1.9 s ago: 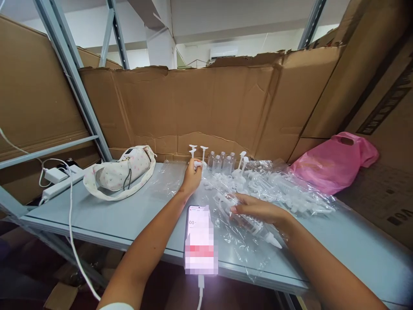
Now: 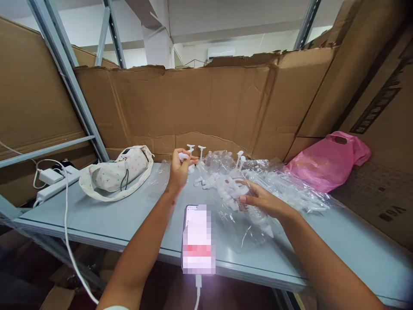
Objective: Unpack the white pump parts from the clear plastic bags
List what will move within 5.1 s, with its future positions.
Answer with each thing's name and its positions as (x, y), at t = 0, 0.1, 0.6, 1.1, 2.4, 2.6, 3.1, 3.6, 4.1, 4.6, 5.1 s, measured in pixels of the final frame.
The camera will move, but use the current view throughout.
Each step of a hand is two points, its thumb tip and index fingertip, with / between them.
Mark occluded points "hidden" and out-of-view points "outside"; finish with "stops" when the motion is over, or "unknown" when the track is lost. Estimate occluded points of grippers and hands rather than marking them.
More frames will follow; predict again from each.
clear plastic bag of white pump parts: (237, 198) (239, 200) (240, 207) (240, 207) (239, 203) (237, 198) (240, 179) (246, 175) stops
small white plastic nozzle: (184, 157) (186, 157) (195, 164) (194, 162) hidden hidden hidden hidden hidden hidden hidden
left hand: (191, 156)/(188, 155) (194, 156)/(190, 156) (204, 166)/(200, 165) (203, 165)/(199, 164) (203, 162)/(206, 164) (196, 157)/(197, 153) (234, 195)/(233, 180) (235, 208)/(234, 187) (233, 209)/(232, 190) (230, 208)/(231, 191) (239, 210)/(232, 192)
right hand: (238, 196)/(230, 183) (237, 200)/(227, 186) (237, 205)/(223, 191) (237, 206)/(223, 192) (238, 203)/(225, 189) (239, 200)/(228, 184) (243, 182)/(239, 168) (247, 177)/(246, 165) (243, 178)/(244, 166) stops

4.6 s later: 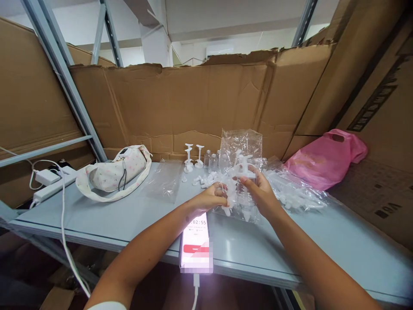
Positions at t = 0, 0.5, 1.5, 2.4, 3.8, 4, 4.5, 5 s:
left hand: (228, 207)/(229, 190) (236, 209)/(230, 191) (229, 206)/(230, 189) (228, 204)/(232, 186) (229, 193)/(229, 190) (230, 191)/(229, 190) (205, 183)/(206, 180) (196, 187)/(199, 182)

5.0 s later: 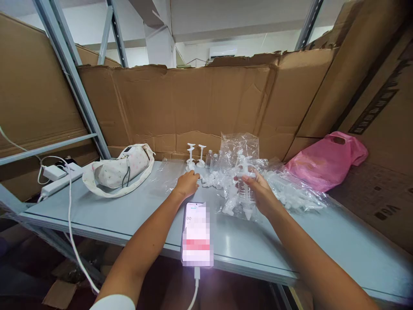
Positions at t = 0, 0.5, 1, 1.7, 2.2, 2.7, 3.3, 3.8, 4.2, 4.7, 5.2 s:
clear plastic bag of white pump parts: (239, 177) (238, 179) (235, 180) (230, 204) (230, 199) (236, 220) (234, 228) (237, 223) (234, 221) stops
small white plastic nozzle: hidden hidden (197, 169) (192, 155) hidden hidden hidden hidden hidden hidden hidden
left hand: (197, 185)/(201, 180) (200, 174)/(203, 172) (201, 171)/(200, 173) (191, 157)/(189, 154) (198, 161)/(197, 159) (220, 180)/(225, 173) (219, 176)/(219, 171) (218, 174)/(215, 171) (215, 172)/(218, 170) (213, 173)/(217, 171) (210, 176)/(219, 177)
right hand: (242, 175)/(242, 169) (240, 176)/(239, 170) (237, 178)/(238, 170) (228, 193)/(225, 184) (228, 190)/(225, 181) (240, 174)/(234, 173) (247, 171)/(238, 170) (242, 176)/(240, 172) (246, 174)/(242, 168) (243, 177)/(241, 168) (247, 175)/(243, 171)

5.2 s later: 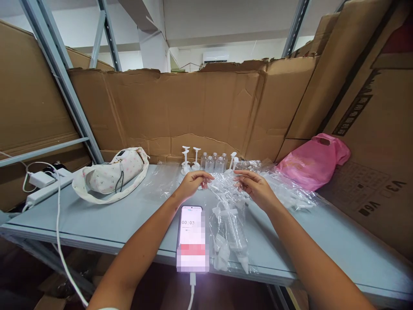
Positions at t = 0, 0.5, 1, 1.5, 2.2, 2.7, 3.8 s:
clear plastic bag of white pump parts: (230, 222) (229, 226) (231, 230) (234, 245) (234, 254) (239, 240) (236, 219)
left hand: (205, 179)/(213, 179) (213, 181)/(205, 175) (213, 185)/(214, 183) (215, 195)/(212, 196) (217, 200)/(214, 203) (211, 193)/(209, 196) (219, 188)/(221, 190)
right hand: (240, 177)/(236, 173) (235, 179)/(235, 177) (231, 181)/(230, 181) (226, 187)/(222, 182) (216, 195)/(216, 189) (227, 186)/(229, 184) (242, 173)/(244, 173)

